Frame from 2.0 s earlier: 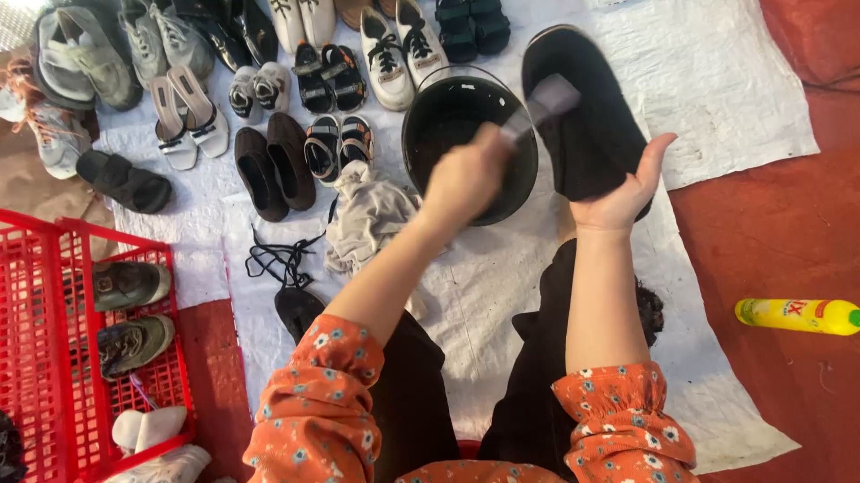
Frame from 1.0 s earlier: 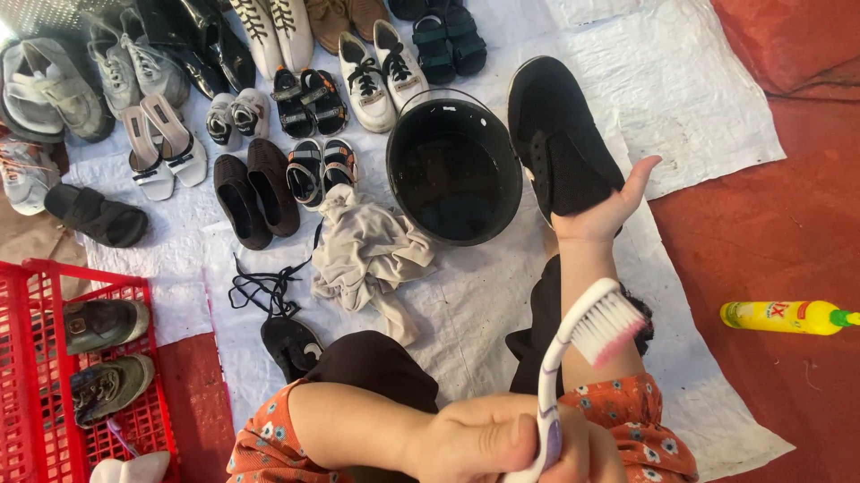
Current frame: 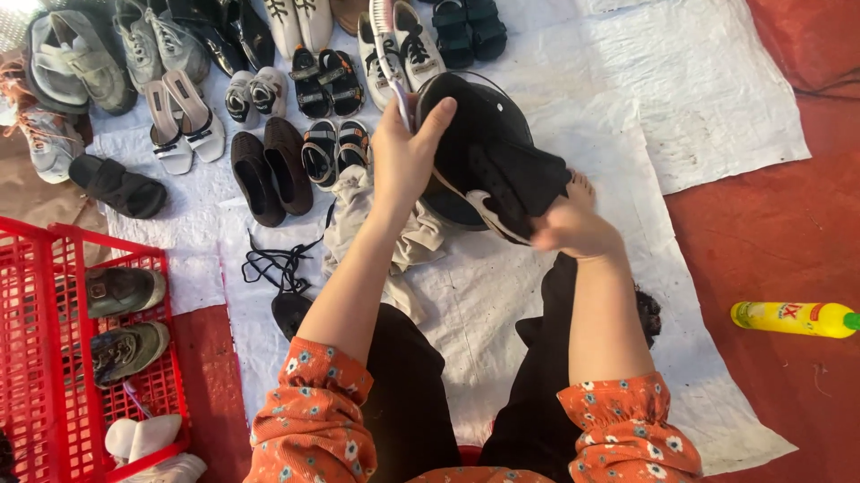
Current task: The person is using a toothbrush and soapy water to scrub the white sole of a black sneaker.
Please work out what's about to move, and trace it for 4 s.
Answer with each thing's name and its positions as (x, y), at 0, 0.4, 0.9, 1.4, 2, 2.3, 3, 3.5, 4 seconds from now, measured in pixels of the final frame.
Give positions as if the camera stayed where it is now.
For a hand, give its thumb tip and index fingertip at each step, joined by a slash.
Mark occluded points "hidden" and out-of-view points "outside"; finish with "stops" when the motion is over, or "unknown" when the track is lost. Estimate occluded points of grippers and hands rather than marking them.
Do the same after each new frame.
black sneaker with white swoosh: (486, 158) (523, 152) (548, 141) (563, 136) (517, 139) (558, 122) (570, 128) (568, 129) (562, 135)
white and purple toothbrush: (395, 74) (403, 83) (469, 200) (448, 112) (476, 94) (508, 130) (517, 158) (517, 149) (524, 137)
left hand: (448, 103)/(427, 108) (426, 105)/(416, 106) (459, 209)/(455, 216) (448, 139)/(448, 132) (472, 134)/(468, 91) (490, 169)/(495, 129) (501, 191)/(505, 154) (499, 185)/(505, 146) (503, 179)/(510, 138)
right hand: (575, 201)/(504, 142) (539, 184)/(541, 149) (554, 178)/(568, 140) (559, 158)/(575, 125) (537, 174)/(546, 156) (565, 156)/(575, 128) (577, 146)/(592, 124) (573, 143)/(584, 118) (568, 155)/(582, 122)

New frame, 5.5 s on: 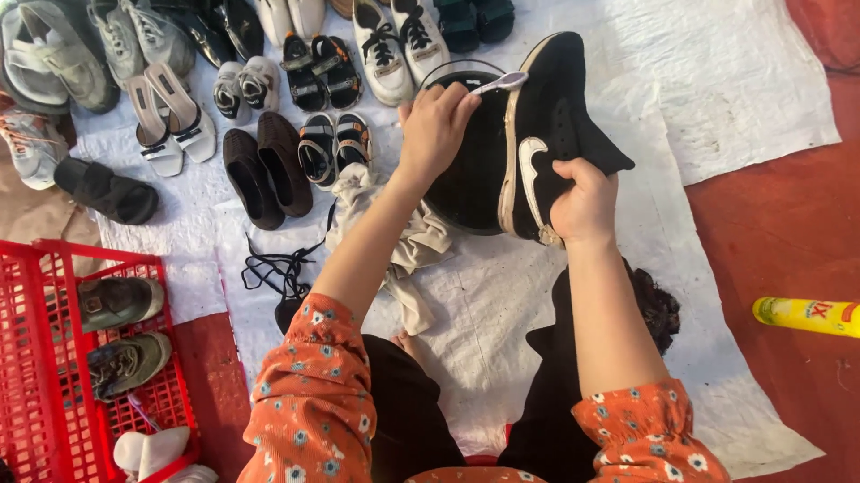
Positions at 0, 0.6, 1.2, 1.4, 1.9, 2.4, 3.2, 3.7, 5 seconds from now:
black sneaker with white swoosh: (551, 141) (534, 149) (521, 152) (532, 148) (526, 162) (528, 165) (557, 145) (554, 148) (585, 132)
white and purple toothbrush: (470, 93) (454, 125) (447, 104) (458, 118) (458, 96) (451, 100) (439, 116) (485, 101) (498, 152)
left hand: (474, 97)/(463, 111) (462, 130)/(454, 124) (455, 111)/(437, 114) (471, 122)/(449, 118) (461, 102)/(444, 107) (461, 107)/(443, 108) (443, 118)/(436, 121) (486, 109)/(477, 114) (509, 158)/(498, 147)
right hand: (560, 165)/(554, 156) (549, 168)/(555, 138) (536, 175)/(527, 162) (543, 177)/(545, 137) (540, 189)/(536, 172) (531, 198)/(543, 160) (550, 189)/(576, 143) (567, 174)/(566, 151) (598, 165)/(617, 131)

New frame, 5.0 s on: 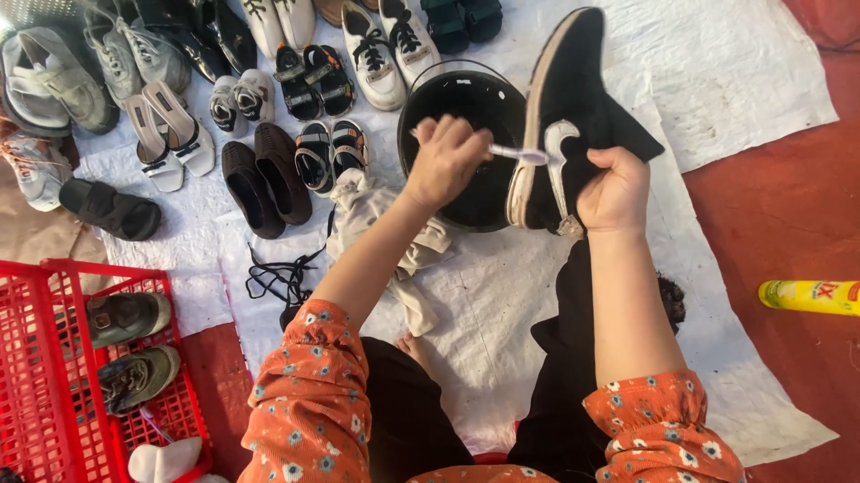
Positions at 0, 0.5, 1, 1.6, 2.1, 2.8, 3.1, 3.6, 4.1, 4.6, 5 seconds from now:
black sneaker with white swoosh: (572, 123) (556, 133) (540, 143) (549, 139) (597, 110) (598, 126) (554, 129) (642, 130) (593, 155) (566, 136) (555, 94)
white and purple toothbrush: (486, 148) (466, 115) (448, 83) (464, 130) (432, 133) (465, 149) (485, 159) (452, 171) (431, 144) (448, 148) (459, 156)
left hand: (497, 153)/(487, 143) (474, 123)/(466, 119) (448, 92)/(449, 91) (470, 133)/(461, 130) (437, 131)/(432, 130) (474, 127)/(480, 157) (496, 158)/(494, 170) (443, 170)/(440, 169) (424, 158)/(420, 157) (444, 161)/(439, 169) (451, 173)/(445, 180)
right hand: (587, 156)/(604, 120) (578, 148)/(580, 116) (562, 167)/(558, 128) (557, 152)/(564, 118) (605, 144)/(622, 113) (639, 111)/(617, 94) (540, 123)/(543, 120) (611, 134)/(607, 126) (603, 107)/(588, 125) (543, 117)/(546, 134) (558, 112)/(549, 101)

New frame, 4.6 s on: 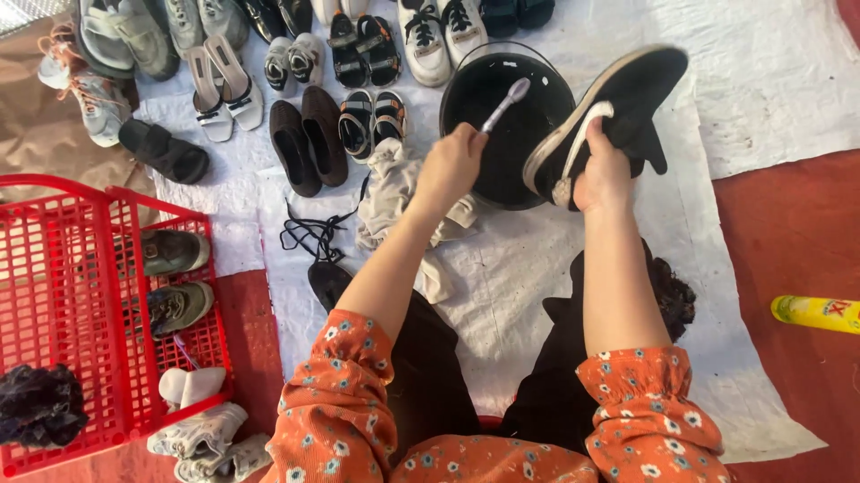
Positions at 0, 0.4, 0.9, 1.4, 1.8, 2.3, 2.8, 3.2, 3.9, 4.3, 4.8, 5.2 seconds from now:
black sneaker with white swoosh: (605, 123) (600, 82) (611, 66) (588, 73) (589, 82) (636, 100) (623, 113) (638, 104) (587, 107) (617, 98) (622, 93) (628, 97)
white and purple toothbrush: (489, 123) (500, 132) (490, 127) (483, 124) (497, 118) (469, 152) (494, 176) (493, 114) (525, 97) (537, 100) (558, 110) (560, 119)
left hand: (484, 136)/(477, 144) (490, 147)/(483, 154) (480, 144)/(469, 151) (472, 142)/(464, 146) (486, 136)/(476, 141) (462, 158)/(452, 161) (491, 182)/(481, 184) (489, 135)/(489, 138) (514, 132)/(521, 126) (520, 131)/(519, 121) (542, 138)/(534, 140) (541, 146)/(532, 148)
right hand: (586, 102)/(585, 121) (600, 99)/(593, 89) (615, 79)/(599, 64) (598, 85)/(583, 75) (596, 93)/(580, 81) (689, 96)/(664, 75) (654, 100)/(617, 91) (667, 96)/(624, 77) (592, 117)/(609, 135) (592, 107)/(623, 108) (554, 125)/(596, 126) (559, 130)/(595, 116)

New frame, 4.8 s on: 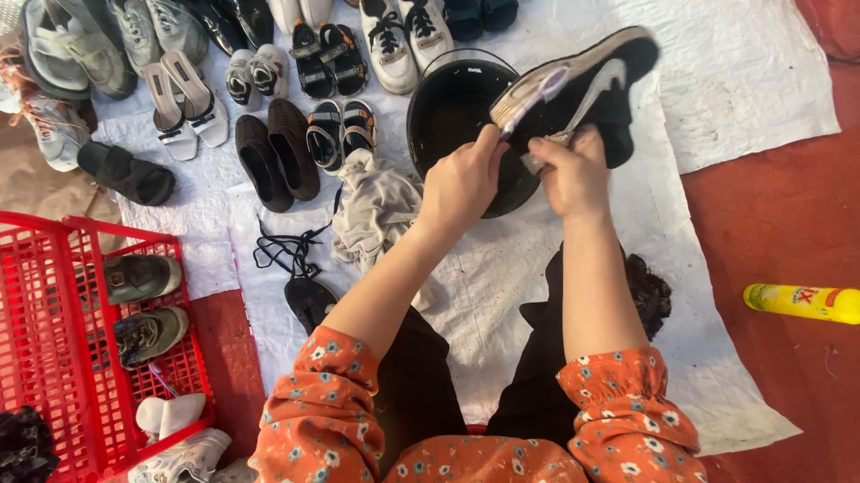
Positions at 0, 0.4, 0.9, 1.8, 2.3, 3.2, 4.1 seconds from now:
black sneaker with white swoosh: (578, 99) (584, 102) (606, 90) (550, 84) (572, 93) (565, 124) (742, 304)
white and purple toothbrush: (516, 118) (519, 127) (516, 141) (444, 106) (449, 95) (494, 129) (672, 241)
left hand: (502, 148)/(494, 149) (502, 155)/(493, 157) (499, 170)/(490, 174) (469, 112)/(473, 109) (486, 132)/(479, 106) (490, 134)/(507, 144) (655, 302)/(660, 239)
right hand: (514, 133)/(555, 133) (520, 137)/(554, 122) (529, 138)/(556, 114) (507, 160)/(533, 150) (545, 174)/(555, 154) (518, 147)/(522, 130) outside

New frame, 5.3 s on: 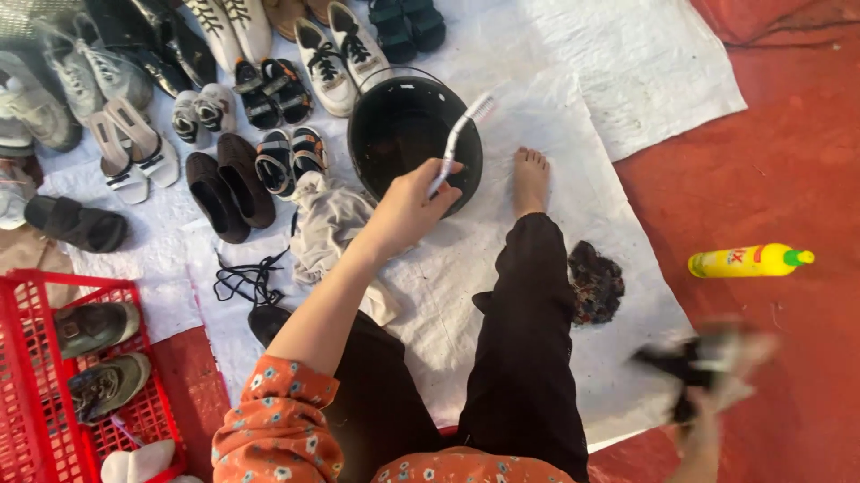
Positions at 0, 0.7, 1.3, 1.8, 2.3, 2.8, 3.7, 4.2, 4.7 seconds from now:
black sneaker with white swoosh: (701, 365) (738, 354) (536, 146) (490, 142) (471, 121) (421, 124) (392, 140) (416, 142) (418, 138)
white and purple toothbrush: (450, 148) (418, 127) (368, 128) (296, 120) (297, 123) (347, 134) (414, 138) (460, 138) (460, 135)
left hand: (455, 190)/(461, 171) (438, 171)/(440, 158) (427, 192)/(387, 128) (343, 147)/(349, 158) (344, 146)/(350, 165) (371, 156)/(363, 175) (407, 163)/(400, 165) (435, 169)/(430, 170) (435, 167)/(433, 163)
right hand: (685, 391)/(689, 398) (717, 386)/(716, 382) (608, 181)/(564, 160) (600, 88)/(544, 105) (604, 97)/(585, 100) (471, 143)/(488, 111) (426, 156)/(435, 161) (457, 158)/(451, 159) (473, 159)/(483, 149)

